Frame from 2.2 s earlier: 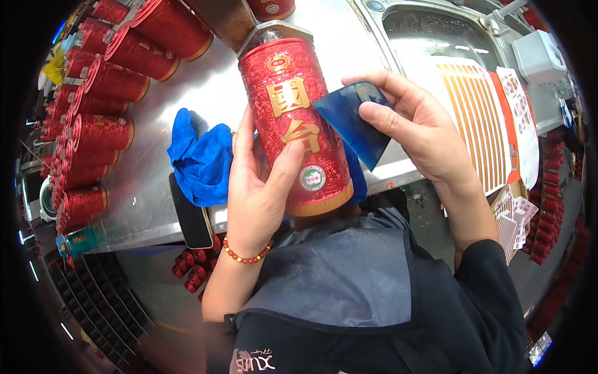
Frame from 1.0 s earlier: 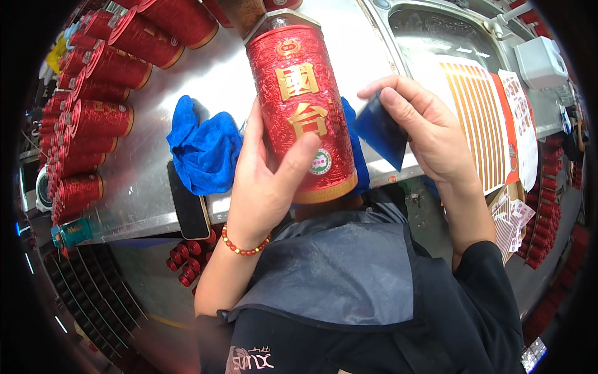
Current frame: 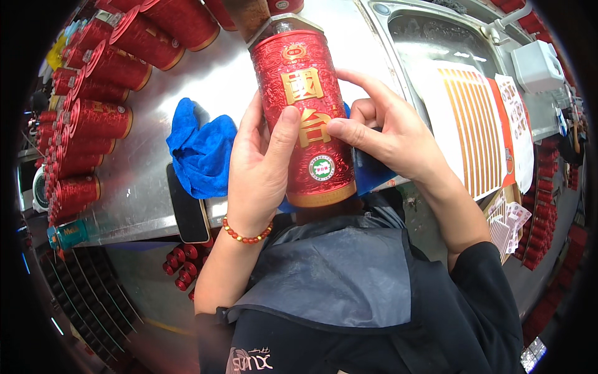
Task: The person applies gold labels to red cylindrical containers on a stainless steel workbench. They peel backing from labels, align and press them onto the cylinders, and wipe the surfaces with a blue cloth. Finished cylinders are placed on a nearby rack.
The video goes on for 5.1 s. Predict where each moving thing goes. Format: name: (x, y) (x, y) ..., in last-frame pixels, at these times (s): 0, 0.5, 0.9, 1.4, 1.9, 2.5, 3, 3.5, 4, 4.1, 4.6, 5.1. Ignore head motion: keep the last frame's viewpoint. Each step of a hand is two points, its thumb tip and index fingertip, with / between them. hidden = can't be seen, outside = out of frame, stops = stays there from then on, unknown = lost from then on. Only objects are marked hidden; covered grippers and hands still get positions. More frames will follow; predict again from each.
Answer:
left hand: (290, 105)/(287, 81) (307, 114)/(290, 85) (310, 119)/(292, 85) (324, 157)/(285, 95) (331, 166)/(285, 97) (308, 130)/(286, 90) (308, 129)/(287, 88) (314, 129)/(289, 84) (341, 154)/(271, 91) (343, 159)/(269, 92) (313, 133)/(266, 90) (302, 130)/(269, 88)
right hand: (328, 130)/(335, 78) (325, 134)/(331, 75) (324, 136)/(330, 74) (326, 125)/(327, 75) (324, 131)/(327, 76) (326, 125)/(327, 76) (323, 129)/(327, 76) (324, 130)/(328, 79) (322, 120)/(326, 78) (322, 122)/(326, 79) (321, 127)/(326, 77) (323, 130)/(327, 79)

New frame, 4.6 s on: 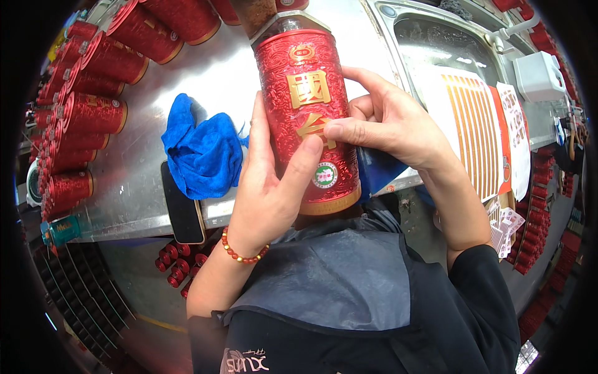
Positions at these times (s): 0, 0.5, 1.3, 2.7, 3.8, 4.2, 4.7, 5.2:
blue plastic scraper: (380, 170) (384, 170) (385, 175) (388, 187) (354, 116) (305, 204) (316, 122) (326, 46)
left hand: (317, 138)/(267, 89) (306, 135)/(271, 88) (316, 154)/(279, 93) (309, 132)/(292, 92) (349, 239)/(264, 109) (345, 203)/(271, 111) (325, 182)/(274, 110) (307, 166)/(279, 116)
right hand: (325, 131)/(330, 78) (328, 135)/(330, 80) (330, 136)/(333, 84) (333, 141)/(335, 91) (347, 118)/(336, 74) (348, 174)/(317, 162) (345, 88)/(308, 72) (346, 125)/(313, 118)

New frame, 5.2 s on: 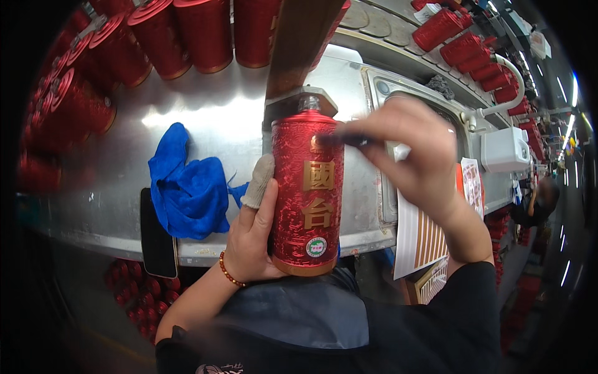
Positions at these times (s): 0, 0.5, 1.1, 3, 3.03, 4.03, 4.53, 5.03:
blue plastic scraper: (344, 139) (323, 243) (350, 200) (305, 199) (303, 235) (310, 234) (313, 253) (345, 121)
left hand: (292, 229)/(280, 182) (319, 261)/(275, 174) (314, 259)/(272, 177) (312, 256)/(276, 177) (311, 256)/(278, 178) (318, 253)/(284, 173) (253, 280)/(262, 152) (289, 95)/(317, 115)
right hand: (342, 208)/(321, 202) (353, 239)/(332, 223) (357, 213)/(340, 196) (338, 216)/(320, 206) (336, 239)/(315, 234) (343, 237)/(324, 230) (318, 240)/(301, 231) (336, 152)/(331, 131)

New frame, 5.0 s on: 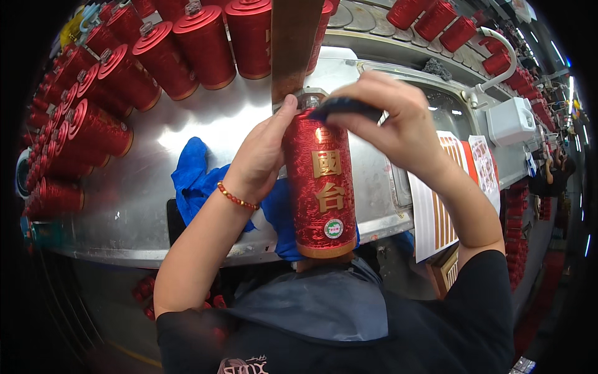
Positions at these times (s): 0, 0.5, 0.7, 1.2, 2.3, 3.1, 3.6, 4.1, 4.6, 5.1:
red bottle with gold characters: (320, 180) (322, 180) (323, 181) (320, 182) (366, 33) (353, 37) stops
blue plastic scraper: (344, 110) (321, 207) (356, 106) (316, 166) (391, 42) outside (527, 111) (391, 192) (378, 167) (441, 145)
plain red embossed bottle: hidden hidden hidden hidden (436, 2) (363, 0) (471, 90) (331, 207) (327, 178) (322, 181)
left hand: (293, 96)/(321, 111) (307, 103)/(325, 113) (307, 101)/(326, 110) (288, 90)/(324, 110) (330, 162)/(302, 99) (234, 216)/(226, 180) (434, 224)/(424, 81) (346, 181)/(293, 136) (323, 143)/(300, 117) (272, 181)/(263, 141)
right hand: (341, 139)/(333, 121) (347, 205)/(330, 206) (353, 152)/(345, 134) (340, 194)/(325, 187) (368, 5)/(378, 3) outside (491, 44)/(491, 40) (343, 149)/(325, 150) (346, 129)/(334, 122) (420, 139)/(417, 131)

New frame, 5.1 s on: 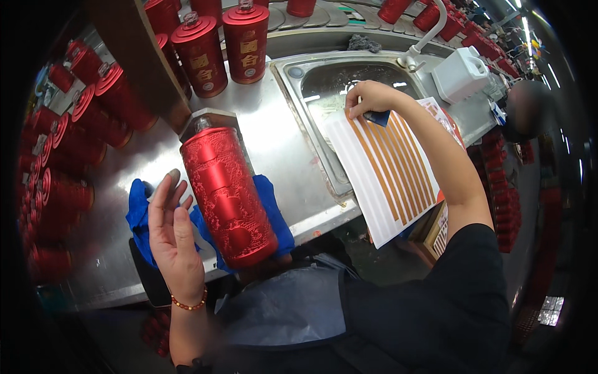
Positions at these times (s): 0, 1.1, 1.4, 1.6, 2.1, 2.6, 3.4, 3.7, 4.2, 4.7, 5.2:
blue plastic scraper: (377, 118) (425, 229) (393, 247) (326, 286) (329, 266) (325, 267) (324, 266) (322, 265) (321, 265) (323, 263) (322, 253)
gold label strip: (376, 168) (331, 261) (274, 245) (280, 284) (257, 257) (254, 257) (256, 257) (255, 257) (255, 257) (257, 256) (278, 245)
left hand: (180, 209)/(168, 176) (266, 305)/(269, 285) (267, 292)/(272, 268) (257, 292)/(260, 271) (228, 264)/(223, 257) (227, 264)/(223, 264) (228, 261)/(225, 261) (228, 261)/(224, 260) (231, 260)/(224, 260) (231, 259)/(224, 257) (258, 280)/(232, 256)
right hand: (352, 119)/(348, 111) (406, 188)/(402, 191) (366, 227)/(357, 204) (292, 298)/(270, 264) (287, 250)/(298, 245) (283, 251)/(298, 246) (282, 249)/(298, 244) (280, 250)/(296, 245) (279, 249)/(295, 244) (280, 248)/(298, 242) (284, 241)/(300, 231)

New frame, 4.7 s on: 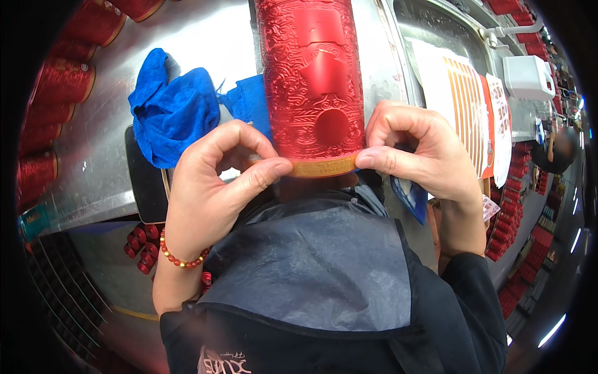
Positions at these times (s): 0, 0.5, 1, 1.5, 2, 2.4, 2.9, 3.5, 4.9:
blue plastic scraper: (410, 198) (410, 186) (411, 180) (411, 178) (405, 191) (412, 187) (431, 202) (408, 188) (404, 186)
gold label strip: (323, 167) (347, 160) (349, 155) (336, 154) (346, 159) (324, 163) (342, 165) (319, 170) (326, 171)
left hand: (283, 165)/(270, 160) (317, 204)/(294, 160) (316, 208)/(306, 175) (302, 201)/(280, 156) (323, 153)/(325, 92) (304, 158)/(264, 93) (308, 157)/(268, 79) (344, 176)/(271, 66) (312, 192)/(308, 165)
right hand: (358, 165)/(381, 162) (363, 157)/(382, 150) (373, 152)/(387, 155) (374, 148)/(384, 151) (362, 155)/(377, 157) (370, 156)/(381, 157) (388, 167)/(400, 167) (360, 157)/(373, 156) (354, 157)/(366, 154)

